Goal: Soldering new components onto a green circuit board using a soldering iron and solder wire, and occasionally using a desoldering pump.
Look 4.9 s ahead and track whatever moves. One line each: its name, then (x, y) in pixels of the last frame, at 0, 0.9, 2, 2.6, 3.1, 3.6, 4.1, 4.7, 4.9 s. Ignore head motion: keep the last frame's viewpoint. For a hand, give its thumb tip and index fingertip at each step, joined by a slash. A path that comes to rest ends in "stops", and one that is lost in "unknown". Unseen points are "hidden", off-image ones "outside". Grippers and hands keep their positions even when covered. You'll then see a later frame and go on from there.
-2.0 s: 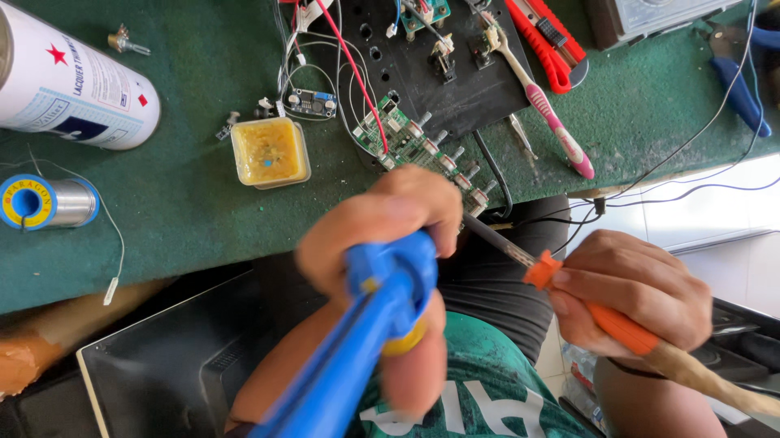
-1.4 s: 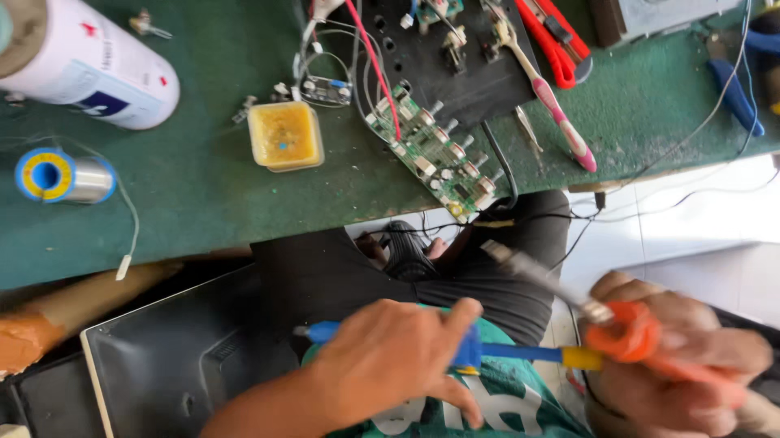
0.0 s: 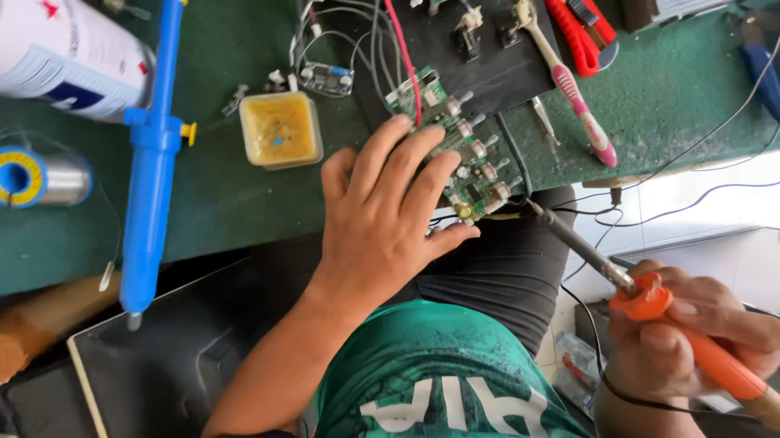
orange-handled soldering iron: (668, 319) (559, 176) (597, 250) (587, 243) (580, 245) stops
green circuit board with knobs: (455, 144) (429, 138) (400, 136) stops
left hand: (484, 225)/(451, 159) (484, 217)/(434, 165) (466, 208)/(425, 174) (456, 201)/(433, 189) stops
right hand: (671, 333)/(693, 316) (494, 179)/(545, 174) (605, 257)/(617, 246) (599, 249)/(607, 239) (589, 252)/(589, 248) stops

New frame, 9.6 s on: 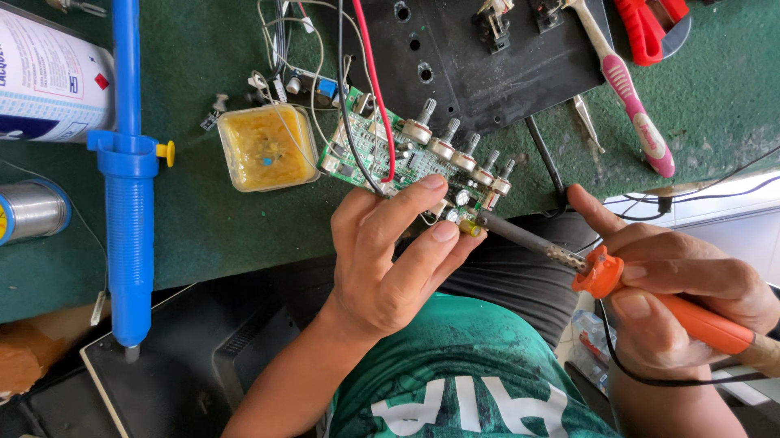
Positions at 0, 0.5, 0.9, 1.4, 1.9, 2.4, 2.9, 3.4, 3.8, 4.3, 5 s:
orange-handled soldering iron: (625, 285) (632, 282) (628, 283) (634, 283) (629, 283) (629, 286) (671, 290) (640, 361) (708, 298) (639, 284) (636, 283)
green circuit board with knobs: (409, 162) (409, 158) (408, 159) (408, 160) (408, 158) (408, 160) (402, 155) (401, 153) (400, 146) (400, 139) (400, 135)
left hand: (476, 231)/(446, 231) (481, 232)/(445, 230) (481, 232)/(445, 230) (481, 233)/(444, 232) (481, 233)/(444, 232) (480, 233)/(444, 232) (486, 235)/(442, 223) (492, 239)/(434, 216) (492, 230)/(438, 208) (477, 212)/(444, 195) (467, 217)/(453, 184)
right hand: (631, 294)/(632, 285) (643, 287)/(650, 282) (636, 288)/(638, 279) (642, 293)/(654, 284) (639, 292)/(642, 282) (640, 292)/(648, 284) (689, 307)/(679, 296) (690, 386)/(678, 359) (704, 323)/(708, 304) (649, 300)/(652, 284) (645, 299)/(647, 284)

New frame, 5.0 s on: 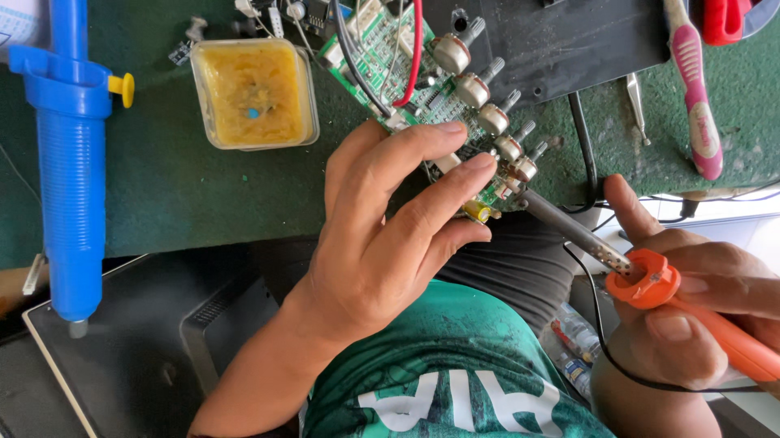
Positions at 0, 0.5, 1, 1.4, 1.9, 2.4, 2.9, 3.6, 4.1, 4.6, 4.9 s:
orange-handled soldering iron: (663, 294) (638, 302) (662, 317) (714, 244) (663, 233) (674, 212) (657, 219) (698, 266) (665, 398) (621, 202) (638, 206)
green circuit board with knobs: (423, 97) (421, 97) (426, 102) (423, 125) (446, 131) (463, 137) (457, 140) (469, 153) (480, 139) (491, 141) (483, 126)
left hand: (487, 205)/(484, 164) (475, 199)/(475, 163) (472, 214)/(473, 191) (475, 244)/(440, 204) (479, 274)/(421, 216) (425, 211)/(418, 187) (410, 199)/(384, 180) (487, 232)/(421, 152) (452, 193)/(375, 89) (470, 186)/(396, 82) (455, 173)/(357, 83)
right hand: (672, 314)/(676, 297) (649, 316)/(647, 305) (676, 341)/(671, 324) (695, 282)/(692, 268) (553, 246)/(664, 272) (560, 215)/(670, 239) (549, 220)/(652, 244) (632, 278)/(679, 293) (683, 420)/(652, 392) (504, 249)/(584, 222) (518, 233)/(604, 230)

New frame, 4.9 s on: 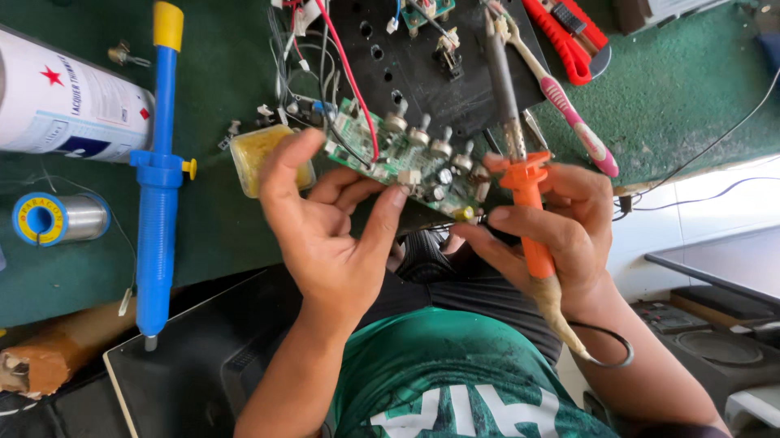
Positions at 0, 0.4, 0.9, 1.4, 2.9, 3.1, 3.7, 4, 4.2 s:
orange-handled soldering iron: (528, 197) (605, 224) (589, 251) (586, 243) (583, 244) stops
green circuit board with knobs: (406, 158) (385, 147) (385, 148) (388, 147) stops
left hand: (395, 190)/(319, 143) (385, 183)/(306, 131) (378, 184)/(309, 139) (380, 185)/(305, 141) stops
right hand: (460, 232)/(502, 215) (618, 253)/(611, 234) (596, 258)/(600, 255) (595, 251)/(589, 245) (589, 250)/(589, 246) (588, 251)/(586, 247) (589, 247)/(588, 242) stops

